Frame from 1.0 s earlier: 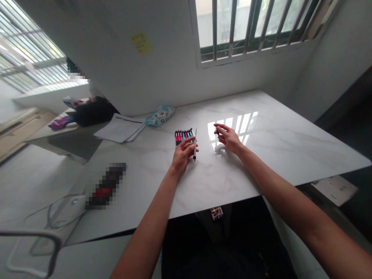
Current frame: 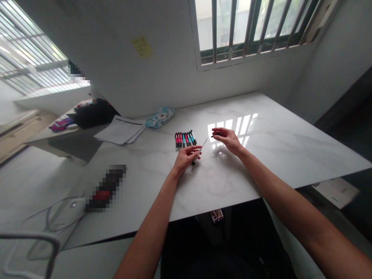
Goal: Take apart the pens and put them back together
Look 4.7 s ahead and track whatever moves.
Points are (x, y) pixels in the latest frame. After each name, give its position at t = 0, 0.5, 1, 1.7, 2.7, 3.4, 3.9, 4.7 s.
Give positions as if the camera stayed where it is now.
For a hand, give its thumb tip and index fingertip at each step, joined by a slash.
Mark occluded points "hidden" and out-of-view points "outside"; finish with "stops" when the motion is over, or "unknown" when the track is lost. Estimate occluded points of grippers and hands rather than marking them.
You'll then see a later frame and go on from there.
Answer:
black and grey pen: (197, 157) (197, 157) (200, 153) (200, 151) stops
right hand: (213, 137)/(213, 130) (213, 137)/(213, 132) (208, 146)/(208, 143) (204, 147)/(209, 149) (207, 146)/(206, 145) (205, 145)/(210, 152) (207, 149)/(206, 149) (206, 146)/(209, 152)

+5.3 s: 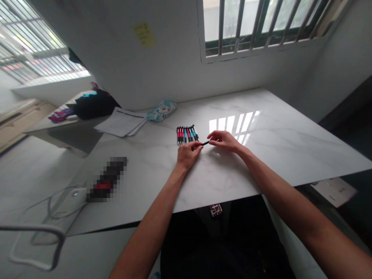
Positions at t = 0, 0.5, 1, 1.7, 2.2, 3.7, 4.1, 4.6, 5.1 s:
bunch of colored pens: (188, 134) (188, 134) (188, 134) (188, 134) (188, 134) (188, 134) (181, 136) (192, 132) (241, 118)
red pen barrel with clicker: (178, 136) (178, 136) (178, 136) (178, 136) (178, 136) (176, 139) (165, 142) (164, 140) (167, 138)
left hand: (202, 147)/(203, 144) (203, 147)/(203, 144) (204, 147)/(204, 144) (204, 150)/(205, 146) (205, 152)/(205, 148) (181, 144)/(178, 136) (168, 141)/(169, 138) (168, 142)/(168, 137) (171, 141)/(171, 136)
right hand: (209, 143)/(207, 141) (208, 143)/(209, 143) (208, 142)/(210, 145) (207, 144)/(210, 148) (206, 148)/(207, 148) (197, 137)/(204, 139) (175, 139)/(190, 131) (193, 133)/(198, 130) (241, 119)/(246, 116)

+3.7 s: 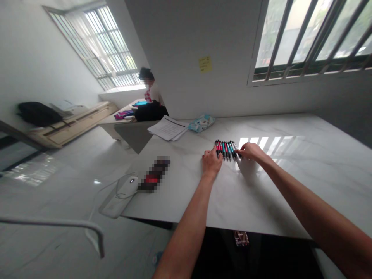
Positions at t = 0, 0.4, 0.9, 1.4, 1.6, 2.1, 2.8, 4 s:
bunch of colored pens: (227, 150) (222, 147) (233, 144) (287, 139) (286, 137) (289, 141) (294, 145) (294, 145)
red pen barrel with clicker: (217, 148) (207, 149) (208, 148) (210, 146) (212, 146) (222, 145) (238, 144) (235, 146)
left hand: (220, 154)/(217, 146) (209, 149)/(210, 146) (209, 150)/(209, 145) (212, 149)/(212, 145) (213, 150)/(213, 145) (219, 145)/(219, 139) (237, 148)/(238, 143) (238, 146)/(235, 150)
right hand: (235, 150)/(242, 153) (214, 148)/(227, 143) (231, 145)/(236, 144) (285, 140)/(292, 138) (283, 139)/(295, 137) (284, 137)/(292, 138) (237, 147)/(239, 147) (240, 138)/(242, 149)

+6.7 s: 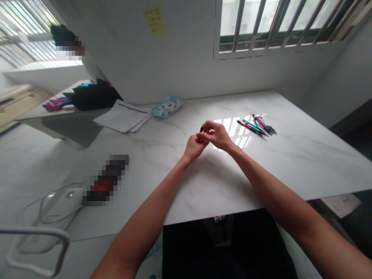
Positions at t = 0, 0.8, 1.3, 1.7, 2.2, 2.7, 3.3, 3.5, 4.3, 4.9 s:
red pen barrel with clicker: (201, 138) (199, 139) (199, 139) (200, 139) (202, 140) (188, 138) (177, 143) (177, 143) (182, 143) (191, 145)
black pen grip section: (202, 129) (199, 130) (200, 130) (200, 129) (218, 111) (213, 138) (213, 137) (210, 134) (198, 137) (198, 138)
thin pen refill: hidden hidden hidden hidden (203, 129) (184, 123) hidden hidden (179, 129) (190, 131)
left hand: (208, 142)/(201, 144) (209, 143)/(211, 139) (209, 143)/(209, 143) (210, 143)/(205, 144) (212, 133)/(205, 143) (187, 121)/(191, 133) (173, 128)/(179, 135) (173, 128)/(179, 137) (181, 129)/(186, 139) (190, 130)/(193, 144)
right hand: (197, 132)/(202, 132) (200, 137)/(196, 123) (201, 136)/(197, 124) (201, 136)/(198, 126) (214, 117)/(216, 104) (211, 143)/(210, 130) (215, 143)/(209, 136) (209, 140)/(207, 129) (198, 142)/(196, 129) (191, 136)/(190, 135)

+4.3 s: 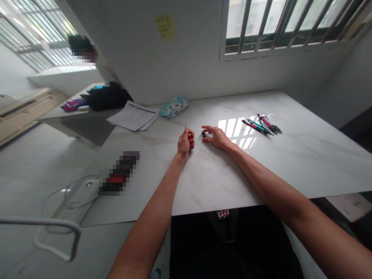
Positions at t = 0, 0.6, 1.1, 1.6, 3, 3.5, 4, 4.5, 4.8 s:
red pen barrel with clicker: (189, 139) (198, 142) (189, 132) (181, 130) (195, 121) (201, 120) (216, 120) (219, 128) (215, 133)
thin pen refill: (186, 126) (197, 128) (203, 128) (205, 140) (204, 140) (206, 144) stops
left hand: (189, 126)/(193, 136) (197, 128)/(200, 140) (198, 129)/(196, 129) (191, 129)/(188, 129) (196, 122)/(200, 123) (199, 121)/(196, 120) (211, 131)/(208, 130) (205, 131)/(202, 130) (201, 138)/(201, 138)
right hand: (204, 140)/(202, 127) (198, 133)/(197, 132) (202, 127)/(202, 129) (205, 137)/(203, 134) (203, 132)/(205, 132) (202, 129)/(205, 130) (213, 120)/(211, 120) (215, 130)/(213, 128) (217, 136)/(212, 137)

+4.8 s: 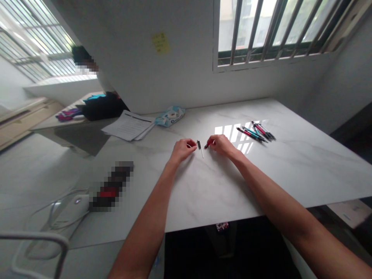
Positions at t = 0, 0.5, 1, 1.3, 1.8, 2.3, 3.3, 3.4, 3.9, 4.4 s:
red pen barrel with clicker: (209, 144) (204, 147) (202, 147) (202, 148) (202, 150) (202, 150) (202, 150) (202, 150) (202, 150) hidden
red pen with black grip: (246, 133) (246, 133) (246, 133) (246, 133) (246, 133) (250, 131) (207, 148) (206, 149) (210, 141) (210, 144)
left hand: (197, 148)/(197, 147) (196, 151)/(199, 148) (197, 148)/(199, 144) (197, 148)/(199, 144) (193, 147)/(196, 140) (191, 144)/(194, 138) (207, 139)/(206, 140) (208, 140)/(206, 140) (209, 146)/(205, 142) (211, 147)/(214, 146)
right hand: (213, 145)/(208, 146) (205, 147)/(202, 147) (204, 147)/(200, 146) (204, 147)/(200, 146) (218, 136)/(214, 132) (249, 131)/(248, 129) (206, 147)/(208, 143) (205, 149)/(207, 146) (218, 136)/(219, 140) (218, 136)/(220, 141)

